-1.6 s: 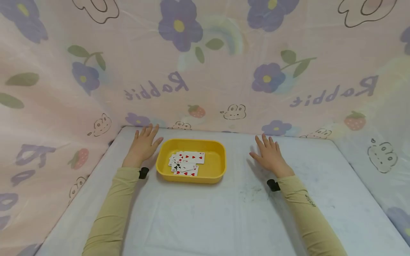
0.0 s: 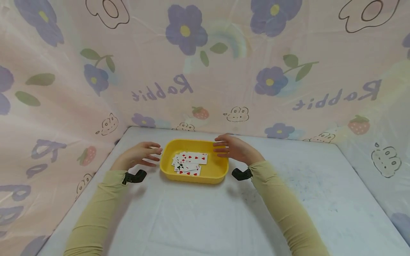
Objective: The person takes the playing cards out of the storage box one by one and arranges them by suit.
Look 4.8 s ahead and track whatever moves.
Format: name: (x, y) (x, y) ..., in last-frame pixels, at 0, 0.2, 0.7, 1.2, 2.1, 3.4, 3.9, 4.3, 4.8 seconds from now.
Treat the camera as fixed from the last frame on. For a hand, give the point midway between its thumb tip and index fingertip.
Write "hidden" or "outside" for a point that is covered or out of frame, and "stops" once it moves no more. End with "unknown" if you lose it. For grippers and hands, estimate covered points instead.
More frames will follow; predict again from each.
three of hearts playing card: (196, 158) (196, 158) (196, 158) (187, 158) (180, 161) (185, 162) (190, 153) (204, 144) (244, 139)
right hand: (218, 139) (214, 143) (212, 147) (203, 148) (190, 154) (195, 157) (202, 154) (216, 145) (251, 148)

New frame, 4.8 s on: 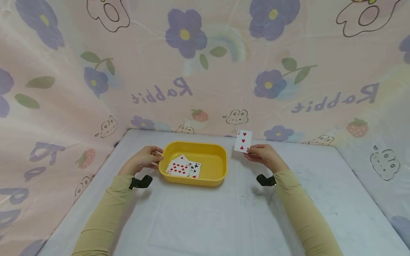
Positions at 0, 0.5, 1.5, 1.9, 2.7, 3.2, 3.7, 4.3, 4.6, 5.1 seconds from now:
three of hearts playing card: (243, 141) (240, 152) (235, 155) stops
ten of diamonds playing card: (179, 169) (179, 169) (179, 169) (179, 169) (179, 169) (179, 169) (175, 169) (182, 168) (189, 159) (198, 152)
right hand: (250, 150) (248, 158) (246, 158) (238, 141) (197, 149) (188, 157) (184, 164) (189, 165) (198, 160) (208, 155)

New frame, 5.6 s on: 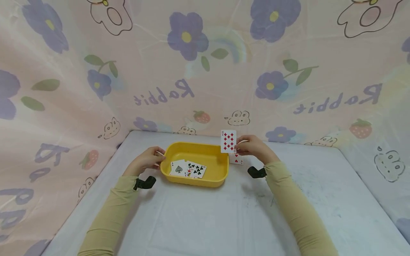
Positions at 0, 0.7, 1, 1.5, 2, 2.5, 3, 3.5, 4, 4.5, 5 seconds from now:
ten of diamonds playing card: (229, 142) (253, 155) (254, 156) (254, 157) stops
right hand: (237, 146) (262, 157) (263, 158) (263, 159) (264, 159) (264, 159) (265, 158) (242, 137) (204, 148) (194, 155) (187, 162)

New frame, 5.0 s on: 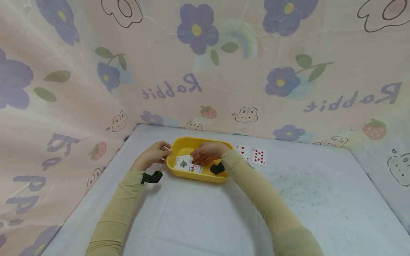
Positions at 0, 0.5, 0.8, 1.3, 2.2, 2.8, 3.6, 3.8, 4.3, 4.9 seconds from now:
diamond face card: (193, 168) (190, 167) (189, 167) (207, 163) (254, 155) (265, 173) (261, 176) stops
right hand: (193, 158) (194, 163) (197, 163) (214, 157) (264, 160) (275, 179) (271, 183) (271, 183) (273, 173) (235, 144)

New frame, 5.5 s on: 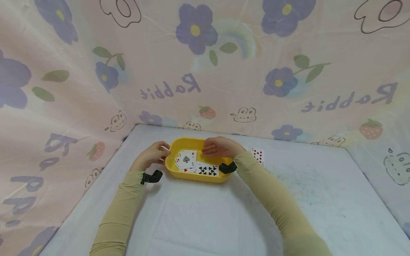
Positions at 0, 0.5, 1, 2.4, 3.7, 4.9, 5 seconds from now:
ace of spades playing card: (186, 159) (186, 159) (181, 162) (187, 161) (253, 157) (275, 159) (275, 159)
right hand: (206, 143) (196, 148) (191, 151) (195, 153) (260, 150) (286, 154) (285, 153)

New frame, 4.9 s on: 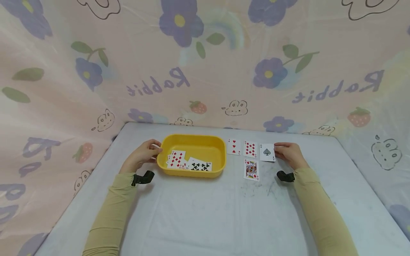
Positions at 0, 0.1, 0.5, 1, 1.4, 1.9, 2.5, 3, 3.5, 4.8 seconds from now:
nine of clubs playing card: (201, 166) (201, 166) (201, 166) (201, 166) (201, 166) (201, 166) (201, 166) (201, 166) (201, 166) (205, 154)
right hand: (278, 146) (277, 146) (278, 145) (280, 146) (281, 146) (275, 137) (218, 128) (200, 148) (199, 155) (208, 149)

